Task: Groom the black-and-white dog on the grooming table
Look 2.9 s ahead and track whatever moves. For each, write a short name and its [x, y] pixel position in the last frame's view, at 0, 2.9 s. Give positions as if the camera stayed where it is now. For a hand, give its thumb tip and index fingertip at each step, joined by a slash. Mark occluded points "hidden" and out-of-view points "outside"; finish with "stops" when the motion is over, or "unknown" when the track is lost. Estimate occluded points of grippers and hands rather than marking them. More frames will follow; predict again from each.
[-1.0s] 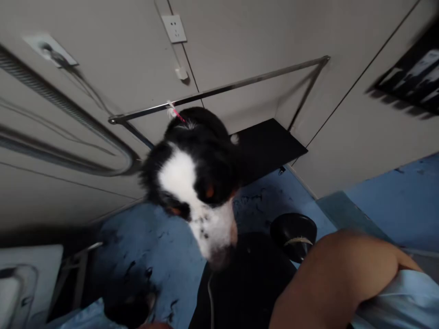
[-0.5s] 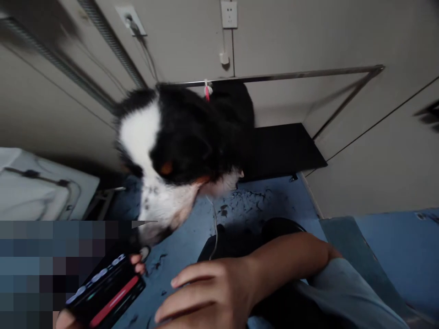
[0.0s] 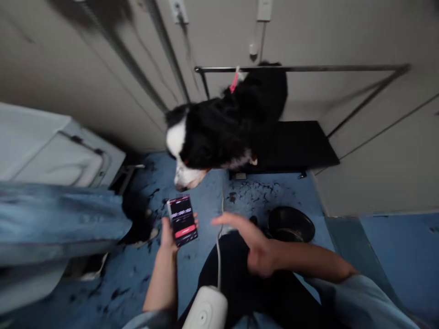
right hand: [232, 245]/[210, 241] [300, 111]/[298, 105]

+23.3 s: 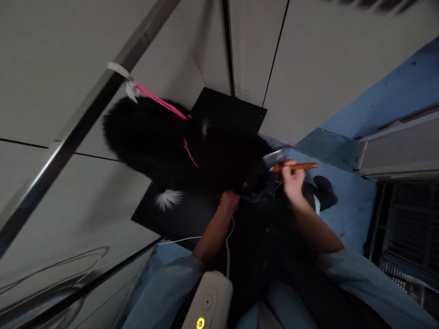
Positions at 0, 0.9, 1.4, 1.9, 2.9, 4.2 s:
slicker brush with orange wooden handle: [281, 166] [272, 152] [268, 146] [254, 169] [269, 130] [252, 171]
black-and-white dog: hidden [206, 157] [206, 159] [204, 152] [201, 141] [201, 152]

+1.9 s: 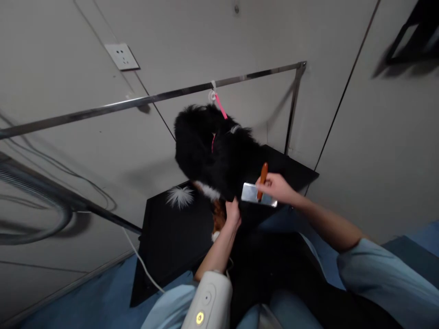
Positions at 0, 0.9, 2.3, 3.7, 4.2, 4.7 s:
slicker brush with orange wooden handle: [261, 189] [299, 154] [264, 206] [235, 184] [242, 195] [304, 157]
right hand: [267, 170]/[272, 171] [290, 155]/[292, 157] [257, 194]/[263, 199] [246, 177]/[248, 178] [258, 173]/[261, 173] [302, 157]/[302, 162]

